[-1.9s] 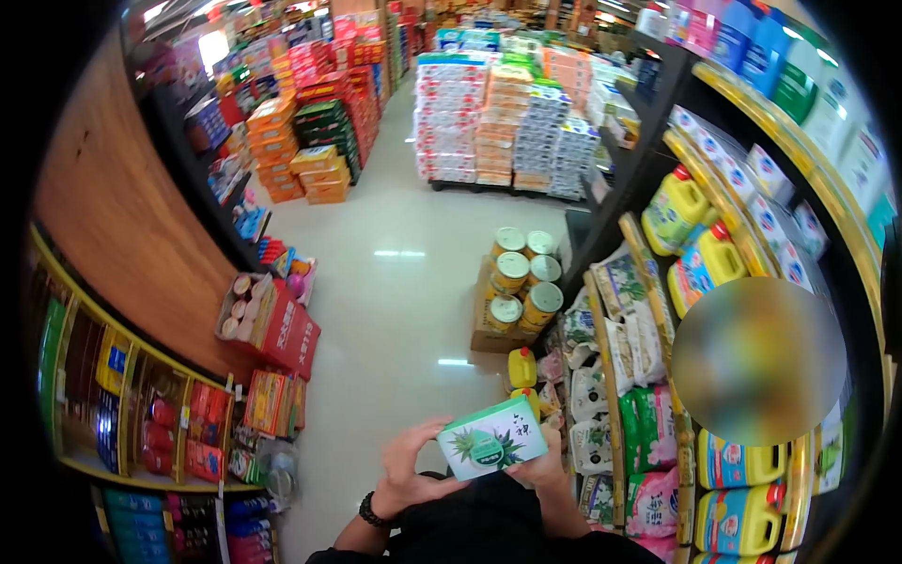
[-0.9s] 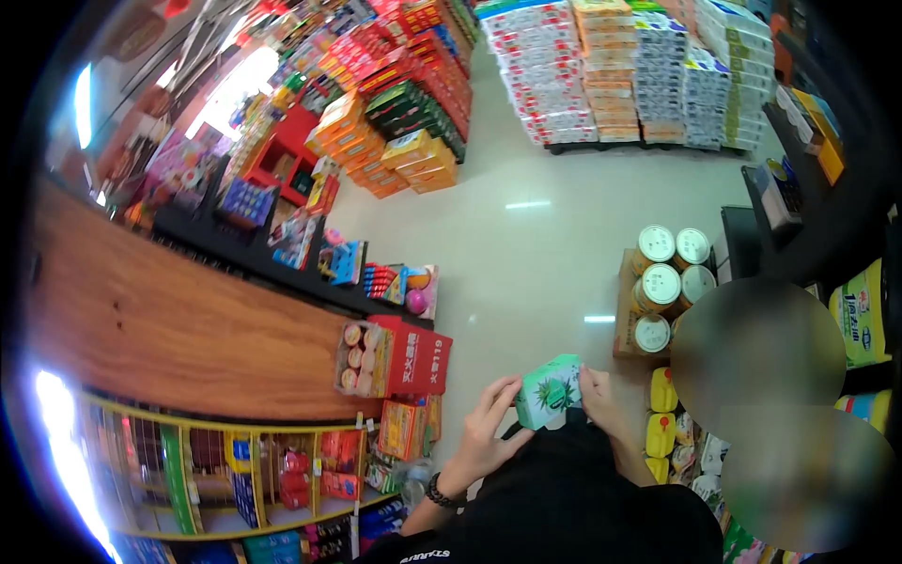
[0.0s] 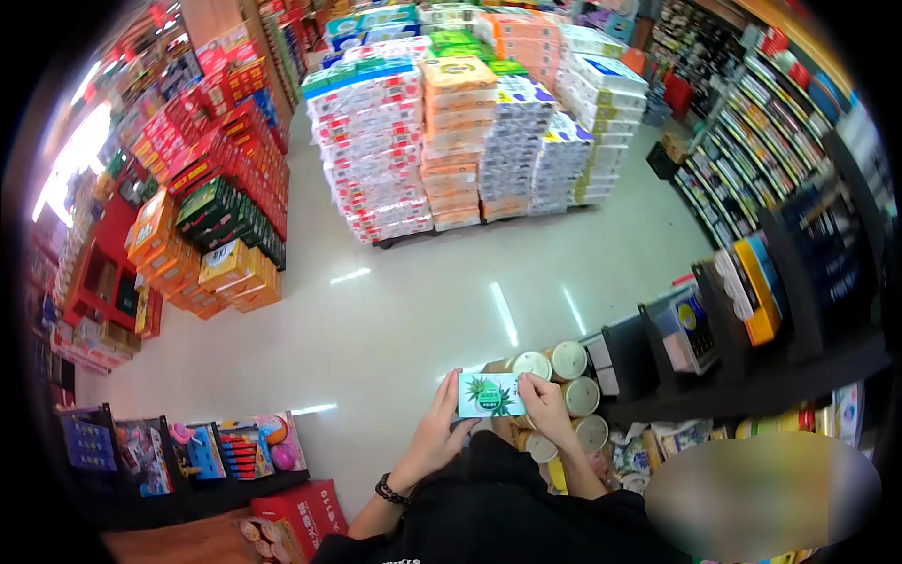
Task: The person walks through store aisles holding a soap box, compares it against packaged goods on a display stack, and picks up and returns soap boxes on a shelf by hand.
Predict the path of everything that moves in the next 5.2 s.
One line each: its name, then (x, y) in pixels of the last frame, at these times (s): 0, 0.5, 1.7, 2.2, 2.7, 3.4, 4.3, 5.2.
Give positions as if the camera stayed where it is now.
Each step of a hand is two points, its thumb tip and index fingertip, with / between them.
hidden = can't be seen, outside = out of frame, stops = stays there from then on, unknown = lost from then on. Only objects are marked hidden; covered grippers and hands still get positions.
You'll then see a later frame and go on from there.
mint-green soap box: (490, 395) (396, 327) (349, 130) (358, 86) (371, 62) stops
left hand: (477, 423)/(458, 374) (383, 343)/(357, 304) (338, 131)/(332, 117) (343, 88)/(339, 73) (360, 66)/(358, 52) (367, 68)/(368, 60) (371, 71)/(376, 64) (364, 111)/(373, 100)
right hand: (521, 382)/(521, 398) (416, 308)/(420, 325) (365, 119)/(368, 120) (371, 83)/(376, 82) (378, 62)/(384, 61) (383, 66)/(386, 65) (395, 66)/(393, 69) (396, 97)/(405, 91)

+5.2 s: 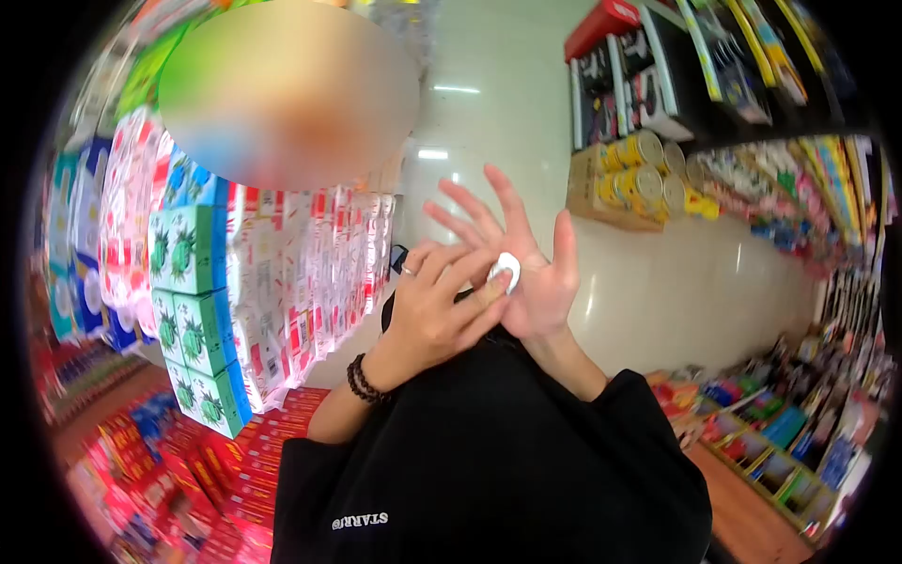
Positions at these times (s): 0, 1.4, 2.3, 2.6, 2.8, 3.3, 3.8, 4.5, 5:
small white round object: (505, 272) (768, 352) (789, 369) (794, 377) (799, 374) (809, 339) (815, 318) hidden hidden
left hand: (494, 299)/(507, 273) (769, 348)/(769, 348) (788, 372)/(792, 371) (794, 378)/(803, 376) (795, 370)/(802, 369) (806, 339)/(811, 337) (815, 320)/(818, 319) (824, 304)/(827, 304) (835, 267)/(837, 266)
right hand: (574, 210)/(482, 168) (783, 370)/(789, 341) (791, 363)/(792, 354) (798, 378)/(801, 367) (802, 381)/(802, 369) (811, 343)/(814, 327) (816, 314)/(813, 305) (816, 319)/(819, 314) (825, 290)/(824, 294)

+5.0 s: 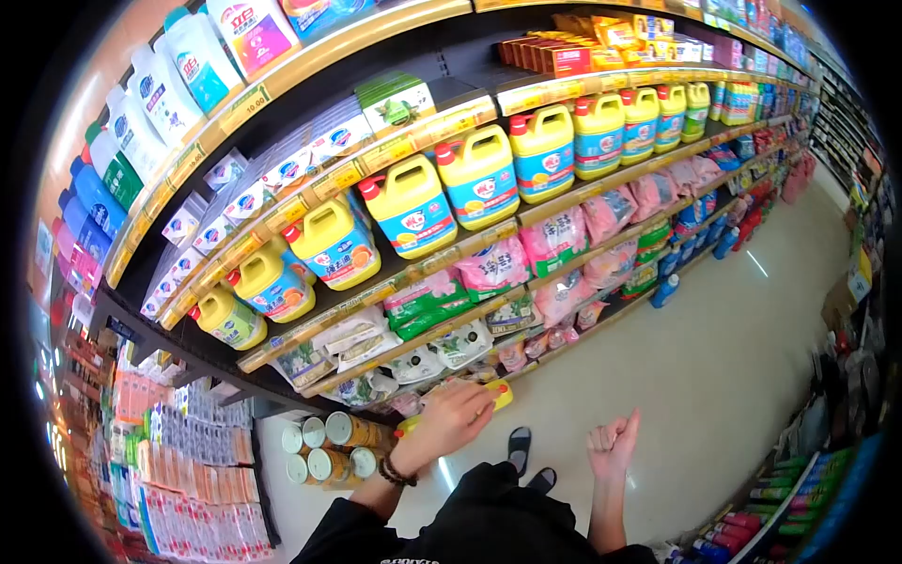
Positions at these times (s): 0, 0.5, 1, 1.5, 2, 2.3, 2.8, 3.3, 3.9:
lime-green soap box: (400, 107) (400, 107) (400, 107) (400, 107) (400, 107) (400, 107) (400, 107) (408, 102) (453, 208)
small white round object: hidden hidden (503, 293) (492, 275) (500, 273) hidden hidden hidden hidden
left hand: (490, 406)/(495, 395) (496, 332)/(495, 313) (501, 311)/(484, 280) (493, 288)/(488, 275) (497, 283)/(498, 269) (503, 279)/(502, 268) (404, 116)/(398, 87) (400, 107)/(394, 87) (426, 196)/(421, 177)
right hand: (641, 410)/(614, 442) (561, 291)/(552, 322) (504, 266)/(487, 287) (495, 260)/(476, 275) (504, 246)/(477, 260) (505, 248)/(485, 264) (485, 148)/(453, 178) (430, 119)/(412, 131) (445, 220)/(446, 231)

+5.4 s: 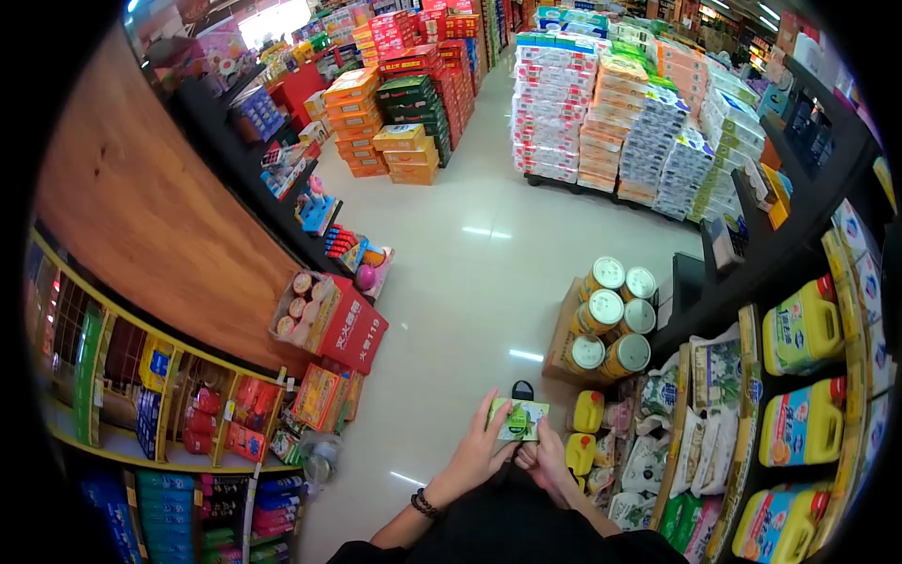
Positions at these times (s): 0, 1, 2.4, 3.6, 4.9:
lime-green soap box: (519, 420) (545, 216) (512, 86) (513, 34) (528, 33)
left hand: (516, 444)/(510, 402) (543, 211)/(544, 181) (506, 85)/(502, 74) (506, 34)/(504, 27) (519, 36)/(521, 30)
right hand: (543, 418)/(534, 445) (562, 219)/(552, 226) (524, 86)/(518, 90) (520, 37)/(516, 37) (524, 34)/(520, 34)

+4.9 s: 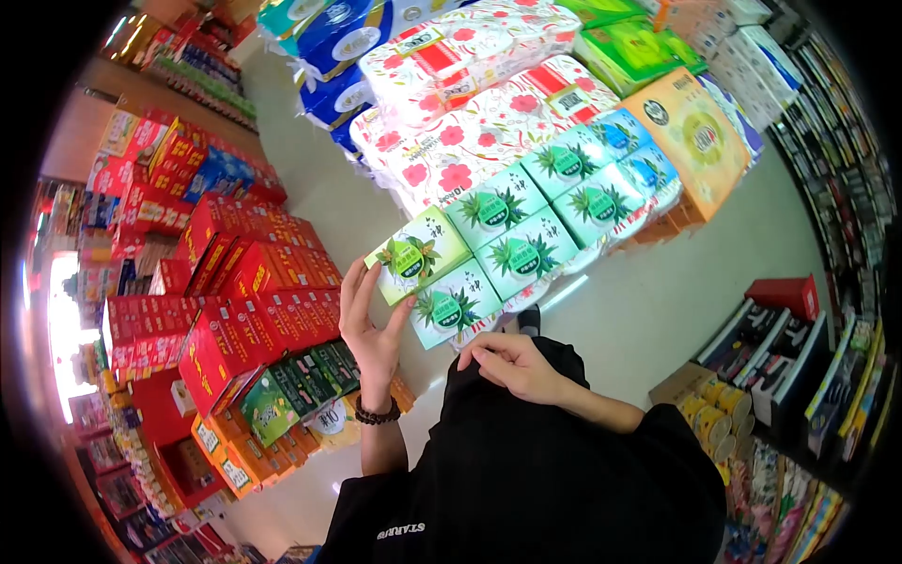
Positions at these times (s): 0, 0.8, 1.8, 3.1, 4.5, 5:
left hand: (405, 301)/(377, 265) (406, 297)/(379, 262) outside outside outside outside
right hand: (474, 354)/(463, 368) (529, 423)/(508, 429) outside outside outside outside

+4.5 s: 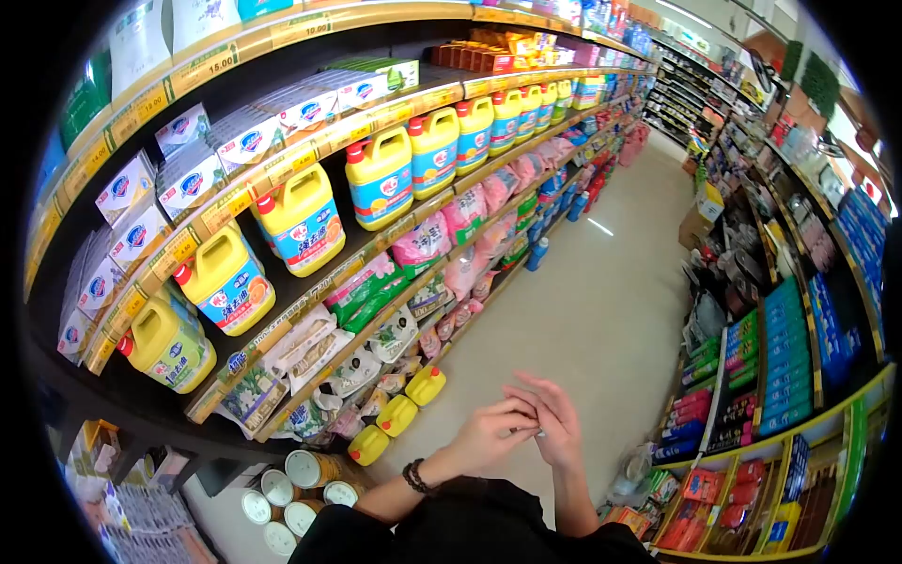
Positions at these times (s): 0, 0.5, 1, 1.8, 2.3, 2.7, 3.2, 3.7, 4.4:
lime-green soap box: (400, 76) (400, 76) (400, 76) (400, 76) (430, 73) (499, 109) (499, 215) (495, 297) (508, 402)
small white round object: (540, 434) (535, 350) hidden hidden hidden hidden hidden hidden hidden
left hand: (534, 434)/(534, 423) (515, 354)/(522, 342) (527, 185)/(526, 156) (394, 78)/(390, 61) (427, 79)/(434, 59) (508, 115)/(505, 106) (523, 208)/(491, 196) (526, 287)/(498, 271) (534, 387)/(511, 406)
right hand: (538, 409)/(530, 384) (508, 346)/(492, 322) (536, 167)/(531, 148) (428, 79)/(417, 51) (447, 72)/(438, 59) (510, 93)/(501, 97) (474, 203)/(478, 204) (485, 298)/(488, 315) (512, 399)/(510, 415)

